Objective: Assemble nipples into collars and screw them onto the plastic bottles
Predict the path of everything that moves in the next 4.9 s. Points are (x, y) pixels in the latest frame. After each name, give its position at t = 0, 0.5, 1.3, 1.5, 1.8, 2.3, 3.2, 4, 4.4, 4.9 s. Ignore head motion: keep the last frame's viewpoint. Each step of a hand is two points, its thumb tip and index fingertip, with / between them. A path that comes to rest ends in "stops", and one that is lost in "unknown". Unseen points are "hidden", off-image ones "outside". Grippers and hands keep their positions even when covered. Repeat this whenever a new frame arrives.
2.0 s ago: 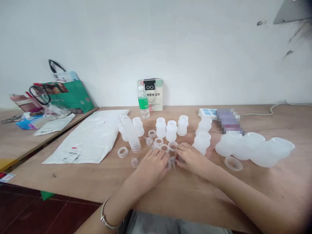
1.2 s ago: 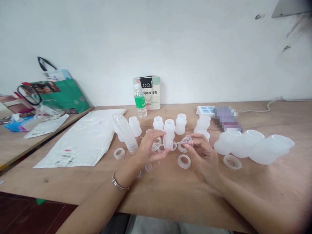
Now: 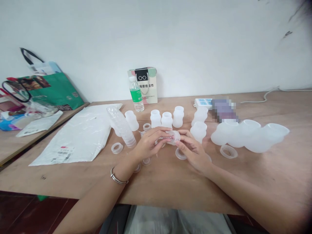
translucent bottle collar: (174, 137) (175, 139) (175, 139) (175, 142) (169, 159) (168, 169) stops
clear silicone nipple: (171, 137) (173, 139) (172, 139) (171, 141) (168, 158) (168, 168) stops
translucent bottle collar: (181, 154) (181, 154) (181, 154) (181, 154) (181, 153) (181, 152) (171, 144) (169, 146) (172, 146) (172, 148)
clear silicone nipple: hidden hidden hidden hidden (155, 150) (155, 148) (162, 140) (167, 146) (170, 146) (173, 147)
left hand: (168, 140)/(171, 138) (169, 143)/(170, 142) (167, 140)/(166, 141) (165, 138)/(166, 140) (161, 136)/(163, 139) (154, 150)/(162, 148) (163, 147)/(164, 139) (177, 161)/(179, 134) (176, 153)/(179, 137) (178, 156)/(181, 143)
right hand: (175, 142)/(170, 142) (175, 142)/(174, 133) (176, 142)/(175, 134) (175, 144)/(176, 137) (169, 165)/(163, 157) (174, 156)/(170, 153) (176, 139)/(175, 138) (173, 142)/(170, 141) (175, 141)/(174, 141) (176, 144)/(179, 134)

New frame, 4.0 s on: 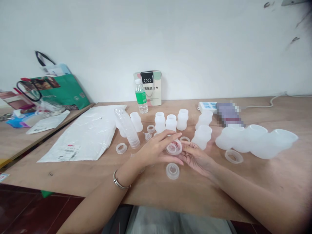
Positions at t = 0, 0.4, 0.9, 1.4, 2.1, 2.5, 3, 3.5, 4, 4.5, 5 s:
translucent bottle collar: (174, 148) (177, 148) (177, 150) (174, 144) (175, 147) (178, 151) (180, 164) stops
clear silicone nipple: (172, 148) (175, 148) (178, 149) (175, 144) (176, 147) (180, 148) (180, 163) stops
translucent bottle collar: (173, 141) (173, 141) (173, 141) (173, 141) (173, 141) (173, 141) (173, 141) (176, 144) (176, 136) (177, 143) (180, 149)
clear silicone nipple: hidden hidden hidden hidden hidden hidden (154, 143) (156, 142) (170, 137) (174, 143) (179, 148)
left hand: (182, 163)/(184, 136) (180, 155)/(184, 140) (183, 158)/(187, 145) (183, 151)/(180, 138) (184, 154)/(182, 143) (158, 128)/(164, 123) (163, 150)/(161, 142) (160, 144)/(160, 142) (174, 142)/(176, 139) (179, 157)/(179, 147) (181, 161)/(181, 151)
right hand: (178, 144)/(175, 143) (180, 143)/(178, 143) (181, 146)/(184, 136) (182, 143)/(186, 138) (181, 144)/(180, 142) (182, 142)/(184, 146) (178, 149)/(178, 151) (176, 148)/(175, 152) (177, 149)/(175, 148) (179, 153)/(187, 140) (185, 148)/(180, 145)

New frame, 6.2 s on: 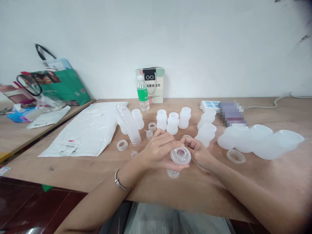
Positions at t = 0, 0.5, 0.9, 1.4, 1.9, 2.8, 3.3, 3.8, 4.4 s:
translucent bottle collar: (181, 155) (175, 144) (178, 149) stops
clear silicone nipple: (181, 154) (179, 143) (179, 147) (179, 149) stops
translucent bottle collar: (166, 142) (166, 142) (166, 142) (166, 142) (165, 142) (171, 135) (174, 140) (174, 141) (176, 142)
clear silicone nipple: hidden hidden (154, 148) (154, 148) (155, 145) (169, 127) (174, 134) (174, 139) (176, 141)
left hand: (187, 166)/(184, 147) (180, 155)/(177, 134) (162, 135)/(164, 136) (162, 153)/(159, 146) (153, 147)/(156, 147) (164, 130)/(167, 125) (169, 139)/(172, 134) (176, 152)/(176, 138) (180, 154)/(179, 141)
right hand: (178, 148)/(182, 150) (184, 140)/(184, 141) (183, 145)/(182, 147) (180, 145)/(177, 145) (170, 145)/(166, 145) (178, 134)/(172, 133) (180, 140)/(174, 138) (182, 140)/(174, 138) (177, 145)/(175, 140)

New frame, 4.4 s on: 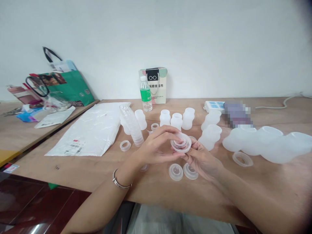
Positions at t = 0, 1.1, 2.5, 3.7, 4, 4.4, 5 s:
translucent bottle collar: (181, 144) (178, 152) (173, 154) stops
clear silicone nipple: (180, 143) (179, 152) (170, 155) stops
translucent bottle collar: (162, 135) (162, 135) (162, 135) (166, 136) (169, 137) (164, 130) (176, 137)
clear silicone nipple: hidden hidden (154, 132) (168, 136) (175, 137) (178, 134) (179, 135)
left hand: (185, 156)/(184, 143) (187, 168)/(184, 146) (157, 135)/(158, 137) (169, 140)/(170, 136) (179, 142)/(178, 136) (173, 134)/(168, 123) (181, 152)/(171, 136)
right hand: (181, 147)/(179, 142) (178, 149)/(182, 149) (190, 133)/(187, 132) (182, 139)/(178, 137) (181, 143)/(175, 135) (180, 139)/(182, 137) (178, 141)/(182, 139)

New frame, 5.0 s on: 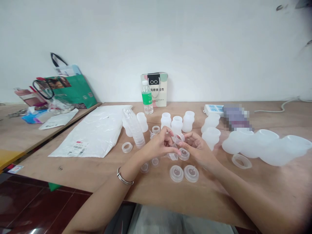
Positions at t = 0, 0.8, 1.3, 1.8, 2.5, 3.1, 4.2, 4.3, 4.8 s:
translucent bottle collar: (176, 138) (173, 146) (171, 147) (178, 146) (176, 152) (176, 152) (174, 138) (174, 137) (176, 140)
clear silicone nipple: (179, 137) (176, 146) (174, 147) (179, 146) (177, 152) (177, 150) (179, 136) stops
left hand: (181, 153)/(172, 138) (178, 141)/(168, 143) (170, 133)/(167, 136) (187, 159)/(180, 139) (188, 161)/(180, 147) (189, 161)/(180, 145) (180, 148)/(176, 131) stops
right hand: (178, 142)/(182, 140) (173, 152)/(176, 148) (175, 151)/(172, 151) (181, 145)/(185, 143) (181, 146)/(189, 142) (182, 145)/(190, 142) (185, 138)/(182, 135) (185, 139)/(182, 135) (183, 139)/(182, 135)

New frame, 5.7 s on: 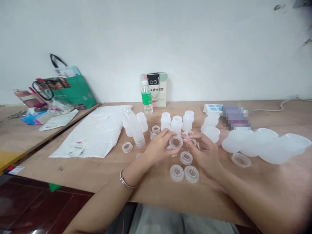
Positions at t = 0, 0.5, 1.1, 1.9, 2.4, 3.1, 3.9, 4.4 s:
translucent bottle collar: (175, 142) (176, 143) (179, 143) (184, 140) (182, 141) (185, 144) (186, 140) (168, 138)
clear silicone nipple: (188, 137) (178, 139) (179, 143) (184, 140) (180, 141) (181, 143) (181, 139) (167, 137)
left hand: (181, 149)/(179, 138) (179, 148)/(179, 137) (180, 151)/(181, 137) (179, 146)/(183, 136) (174, 141)/(179, 143) (173, 142)/(174, 147) (177, 140)/(178, 142) (172, 143)/(174, 135)
right hand: (185, 141)/(187, 140) (181, 146)/(175, 147) (177, 146)/(177, 140) (184, 138)/(180, 138) (176, 150)/(177, 136) (179, 150)/(179, 142) (180, 147)/(181, 134) (186, 138)/(187, 128)

